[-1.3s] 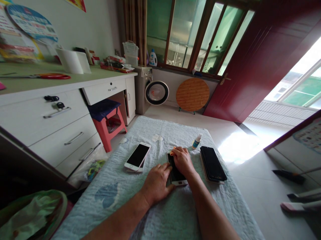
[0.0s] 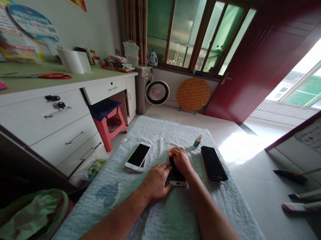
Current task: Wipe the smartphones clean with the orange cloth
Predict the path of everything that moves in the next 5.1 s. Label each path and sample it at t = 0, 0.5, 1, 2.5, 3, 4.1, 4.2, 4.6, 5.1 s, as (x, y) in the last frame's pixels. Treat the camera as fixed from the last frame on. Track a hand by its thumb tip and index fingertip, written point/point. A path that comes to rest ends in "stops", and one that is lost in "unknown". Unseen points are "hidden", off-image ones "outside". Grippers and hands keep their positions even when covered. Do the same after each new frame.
small orange cloth: (171, 152) (167, 155) (167, 160) (174, 153) (167, 153) (169, 152) (169, 152) (179, 151) (171, 151)
left hand: (172, 186)/(174, 169) (173, 186)/(175, 169) (175, 187)/(175, 172) (174, 185)/(174, 174) (178, 185)/(173, 175) stops
right hand: (174, 154)/(169, 155) (170, 157)/(165, 160) (170, 160)/(165, 164) (177, 154)/(173, 154) (170, 155)/(164, 155) (172, 154)/(166, 151) (173, 154)/(167, 152) (182, 151)/(177, 150) (175, 153)/(170, 147)

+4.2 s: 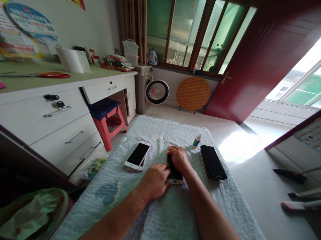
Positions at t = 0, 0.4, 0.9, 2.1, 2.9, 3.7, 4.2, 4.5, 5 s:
small orange cloth: (169, 151) (178, 150) (171, 150) (165, 160) (166, 162) (166, 149) (178, 151) (175, 156) (178, 175)
right hand: (172, 153)/(166, 151) (181, 150)/(176, 149) (174, 152)/(169, 146) (166, 159)/(162, 162) (169, 161)/(164, 162) (169, 149)/(166, 152) (180, 150)/(177, 154) (179, 156)/(174, 158) (179, 173)/(178, 179)

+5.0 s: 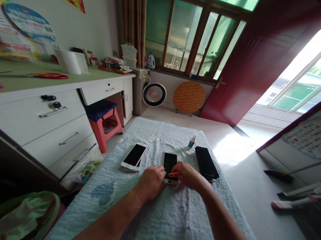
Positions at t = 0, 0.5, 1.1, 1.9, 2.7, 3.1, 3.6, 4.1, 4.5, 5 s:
small orange cloth: (173, 175) (170, 153) (166, 167) (165, 170) (168, 168) (165, 178) (178, 178) (170, 174) (175, 164) (172, 174)
left hand: (165, 181)/(165, 179) (166, 183)/(164, 180) (166, 181)/(167, 178) (168, 183)/(168, 160) (167, 184)/(169, 164) (168, 182)/(168, 164) (165, 183)/(167, 168) stops
right hand: (175, 173)/(173, 178) (172, 152)/(171, 157) (167, 167)/(165, 173) (167, 171)/(163, 175) (169, 167)/(164, 170) (166, 179)/(162, 184) (177, 178)/(178, 185) (169, 173)/(170, 178) (178, 164)/(175, 168) (171, 173)/(172, 176)

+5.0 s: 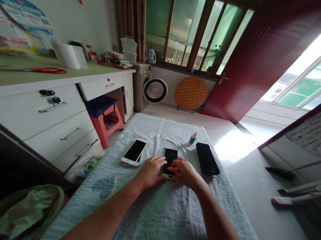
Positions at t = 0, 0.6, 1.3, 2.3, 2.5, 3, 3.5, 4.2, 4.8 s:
small orange cloth: (173, 169) (170, 165) (170, 166) (169, 166) (169, 165) (169, 165) (168, 170) (166, 171) (170, 163)
right hand: (171, 168)/(172, 172) (171, 164)/(170, 167) (171, 165)/(171, 169) (168, 165)/(168, 168) (168, 165)/(168, 168) (168, 165)/(168, 169) (166, 170)/(167, 173) (164, 172)/(167, 176) (174, 164)/(170, 166)

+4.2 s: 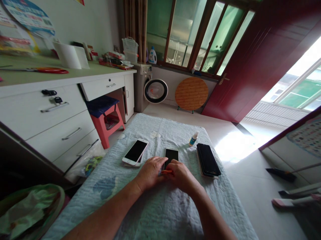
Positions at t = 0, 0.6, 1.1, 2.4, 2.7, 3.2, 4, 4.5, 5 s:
small orange cloth: (167, 172) (170, 164) (177, 159) (182, 158) hidden hidden hidden hidden hidden
right hand: (165, 172)/(168, 177) (174, 164)/(171, 166) (179, 159)/(177, 160) (183, 158)/(181, 157) (182, 160)/(180, 163) (179, 160)/(180, 165) stops

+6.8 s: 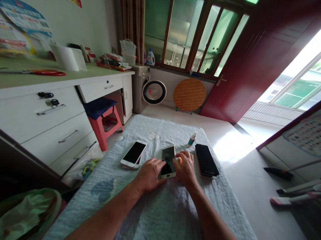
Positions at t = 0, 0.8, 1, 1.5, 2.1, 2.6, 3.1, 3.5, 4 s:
gold smartphone with white front: (169, 162) (164, 157) (163, 157) (163, 157) (165, 161) (166, 163) stops
small orange cloth: (180, 160) (180, 160) (179, 160) (176, 160) (173, 160) (171, 160) (171, 160) (168, 162) (172, 155)
left hand: (170, 180)/(168, 166) (165, 169)/(165, 151) (160, 167)/(160, 150) (158, 167)/(160, 152) (160, 171)/(162, 158) (168, 175)/(164, 156) (169, 178)/(165, 161) (170, 178)/(166, 161) (167, 180)/(165, 162)
right hand: (175, 159)/(175, 158) (166, 165)/(164, 158) (177, 161)/(174, 156) (179, 168)/(176, 165) (172, 166)/(168, 159) (171, 163)/(166, 157) (173, 164)/(166, 160) (168, 165)/(163, 166) (172, 158)/(168, 156)

